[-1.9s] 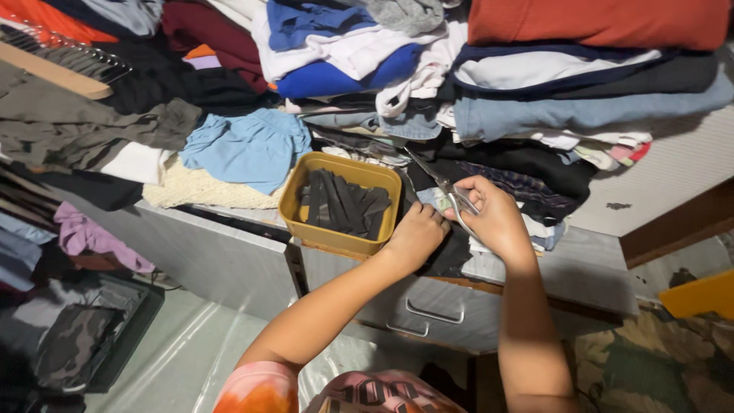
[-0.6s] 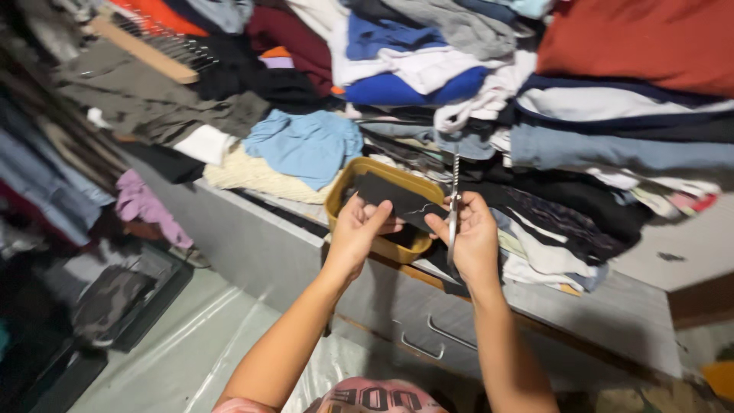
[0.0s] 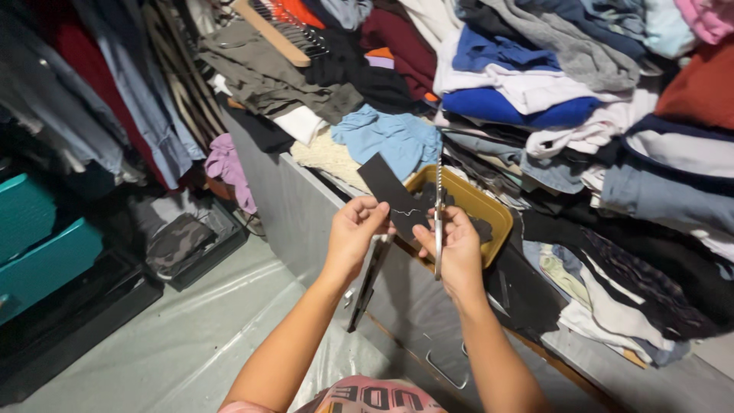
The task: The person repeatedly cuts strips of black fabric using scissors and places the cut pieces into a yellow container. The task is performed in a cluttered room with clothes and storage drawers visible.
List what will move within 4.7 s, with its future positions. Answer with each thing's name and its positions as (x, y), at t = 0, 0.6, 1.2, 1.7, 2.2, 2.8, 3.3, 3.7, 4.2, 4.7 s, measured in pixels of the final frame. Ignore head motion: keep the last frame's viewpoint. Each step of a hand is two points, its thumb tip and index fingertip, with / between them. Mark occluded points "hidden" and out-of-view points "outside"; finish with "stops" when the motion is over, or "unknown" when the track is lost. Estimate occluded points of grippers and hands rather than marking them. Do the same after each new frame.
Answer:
metal scissors: (438, 218) (413, 219) (406, 197) (379, 209) (353, 221) (336, 228) (337, 226) (341, 223) (342, 221) (336, 219)
black fabric strip: (393, 197) (361, 216) (341, 219) (323, 234) (329, 252) (326, 249) (323, 246) (316, 241) (315, 243) (314, 236)
left hand: (384, 206)/(382, 206) (332, 212)/(333, 201) (305, 231)/(300, 222) (295, 234)/(292, 227) (307, 251)/(309, 237) (315, 239)/(314, 240) (308, 240)/(310, 236) (293, 234)/(294, 230) (287, 239)/(290, 233) (302, 233)/(300, 223)
right hand: (415, 228)/(429, 211) (395, 235)/(404, 216) (378, 221)/(398, 195) (363, 229)/(369, 203) (349, 245)/(348, 217) (332, 257)/(333, 227) (331, 249)/(332, 225) (335, 251)/(335, 225) (335, 243)/(336, 229) (326, 239)/(330, 214)

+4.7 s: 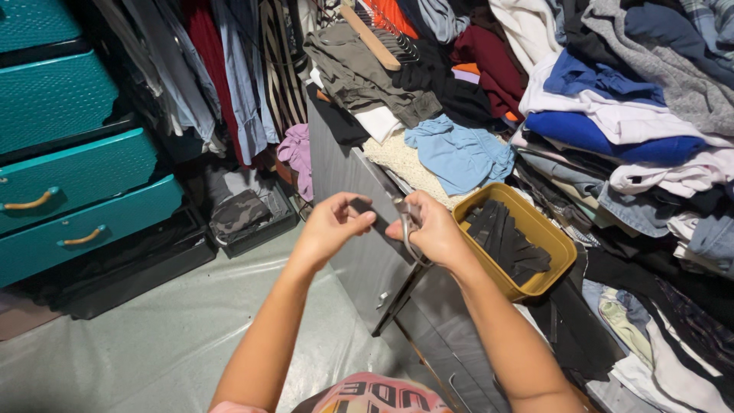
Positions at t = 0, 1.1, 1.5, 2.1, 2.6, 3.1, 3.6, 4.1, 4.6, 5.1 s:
metal scissors: (405, 216) (387, 255) (388, 250) (390, 272) (394, 262) (394, 261) (396, 261) (395, 264) stops
black fabric strip: (382, 227) (357, 206) (330, 197) (332, 201) (351, 211) (351, 211) (354, 210) (352, 210) (355, 212) (357, 215)
left hand: (372, 221)/(371, 212) (354, 201)/(361, 206) (327, 195)/(330, 201) (328, 198)/(334, 203) (350, 210)/(353, 217) (347, 206)/(350, 217) (350, 209)/(354, 217) (347, 207)/(351, 215) (348, 210)/(349, 221) (353, 217)/(353, 225)
right hand: (391, 232)/(399, 210) (372, 256)/(358, 253) (383, 288)/(376, 266) (417, 282)/(379, 289) (418, 266)/(384, 283) (392, 275)/(388, 282) (429, 265)/(383, 281) (397, 274)/(392, 289) (426, 272)/(393, 290) (428, 272)/(396, 290)

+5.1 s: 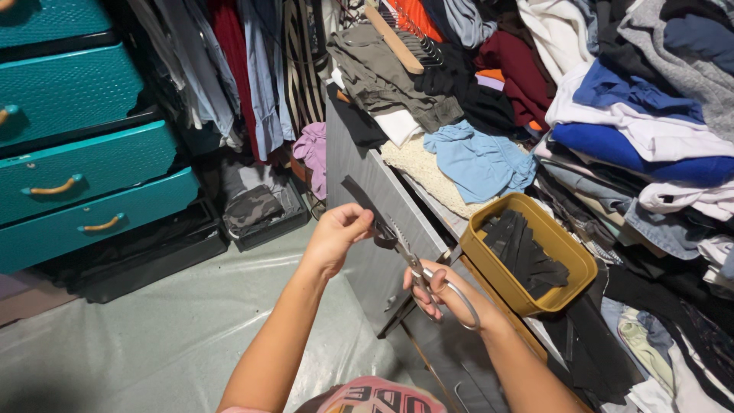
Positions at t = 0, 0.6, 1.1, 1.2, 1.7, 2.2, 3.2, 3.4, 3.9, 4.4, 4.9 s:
metal scissors: (415, 264) (419, 264) (418, 260) (417, 258) (417, 252) (461, 223) (593, 232) (630, 248) (696, 303) (704, 318) (706, 312)
black fabric strip: (372, 211) (381, 227) (391, 235) (391, 235) (401, 239) (415, 237) (516, 234) (540, 260) (524, 243) (524, 243) hidden
black fabric strip: hidden hidden hidden hidden hidden hidden hidden hidden (610, 355) (616, 354) (640, 305)
left hand: (368, 212)/(368, 220) (382, 229)/(380, 232) (389, 239)/(385, 242) (391, 239)/(387, 240) (401, 247)/(396, 247) (423, 242)/(415, 243) (525, 223)/(519, 194) (557, 242)/(550, 231) (599, 333)/(595, 330) (612, 331)/(608, 332) (624, 291)/(630, 266)
right hand: (444, 272)/(409, 288) (444, 269)/(414, 288) (415, 265)/(407, 266) (417, 265)/(409, 267) (413, 264)/(415, 256) (452, 243)/(465, 218) (582, 251)/(607, 234) (615, 263)/(641, 251) (674, 315)/(709, 307) (679, 330)/(716, 324) (669, 319)/(713, 306)

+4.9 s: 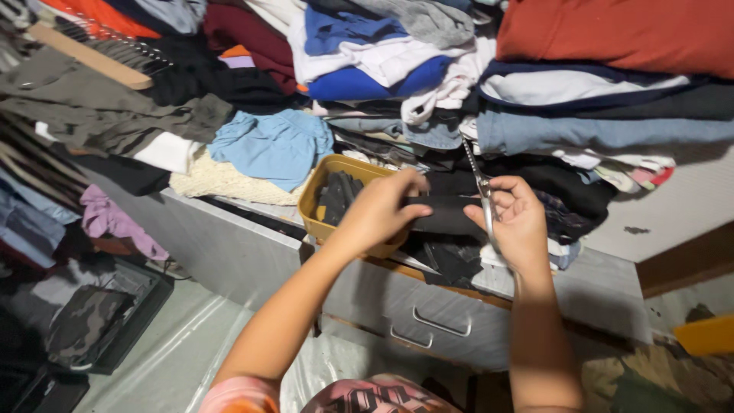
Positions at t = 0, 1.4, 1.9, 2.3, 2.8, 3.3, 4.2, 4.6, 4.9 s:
metal scissors: (484, 192) (249, 227) (221, 261) (208, 264) (207, 260) (208, 260) (221, 272) (215, 273) (229, 279)
black fabric strip: (444, 215) (200, 294) (203, 315) (198, 297) (191, 293) (184, 299) (194, 304) (176, 301) (96, 311)
left hand: (427, 212)/(421, 189) (151, 319)/(151, 312) (146, 328)/(158, 323) (146, 288)/(163, 274) (165, 284)/(173, 290) (155, 286)/(163, 299) (58, 306)/(69, 299) (184, 291)/(188, 289) (92, 293)/(110, 290)
right hand: (467, 211)/(486, 184) (248, 262)/(247, 222) (229, 281)/(212, 258) (208, 301)/(208, 274) (203, 290)/(206, 268) (206, 300)/(204, 266) (218, 304)/(220, 280) (206, 304)/(210, 278) (225, 308)/(227, 289)

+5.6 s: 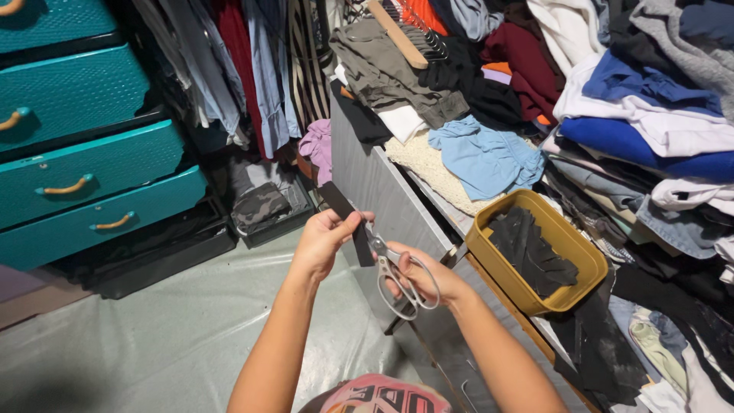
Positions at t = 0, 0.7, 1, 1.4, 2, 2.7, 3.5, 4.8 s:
metal scissors: (381, 250) (396, 265) (396, 266) (396, 266) (399, 260) (408, 262) (402, 260) (398, 246)
black fabric strip: (350, 220) (305, 193) (307, 194) (304, 194) (346, 219) (359, 231) (364, 234) (384, 243)
left hand: (357, 217)/(366, 220) (306, 186)/(317, 188) (309, 187)/(321, 190) (303, 185)/(314, 188) (352, 214)/(356, 216) (365, 233)/(365, 227) (370, 240)/(371, 226) (374, 236)/(373, 239)
right hand: (401, 253)/(371, 259) (431, 271)/(385, 281) (429, 270)/(384, 282) (424, 271)/(384, 280) (430, 263)/(387, 272) (425, 266)/(401, 271) (402, 267)/(406, 273) (393, 257)/(396, 244)

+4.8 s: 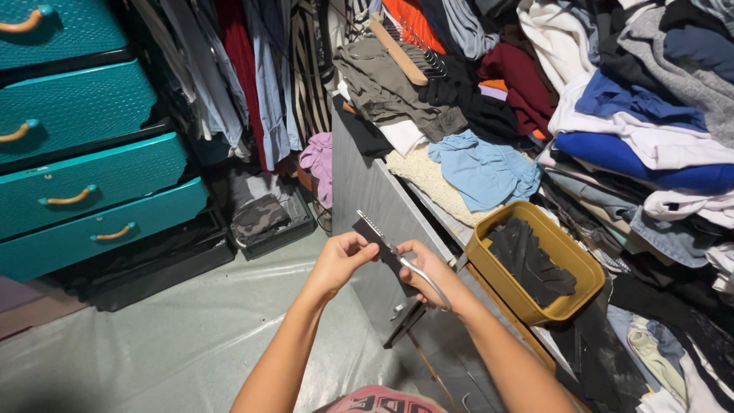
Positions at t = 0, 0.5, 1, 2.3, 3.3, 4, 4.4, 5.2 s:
metal scissors: (399, 258) (463, 246) (620, 288) (716, 364) (548, 268) (446, 236) (421, 233) (377, 237)
black fabric strip: (385, 255) (409, 251) (536, 251) (529, 257) stops
black fabric strip: hidden hidden hidden (628, 355) (476, 263) (386, 245) (371, 253) (376, 267)
left hand: (375, 248)/(374, 251) (413, 244)/(396, 238) (542, 234)/(529, 205) (646, 332)/(659, 330) (434, 247)/(426, 245) (353, 248)/(350, 231) (339, 250)/(338, 245) (355, 245)/(355, 254)
right hand: (394, 269)/(396, 256) (457, 266)/(464, 242) (597, 299)/(603, 287) (674, 364)/(707, 356) (521, 270)/(539, 261) (418, 248)/(438, 233) (407, 245)/(419, 226) (367, 256)/(371, 244)

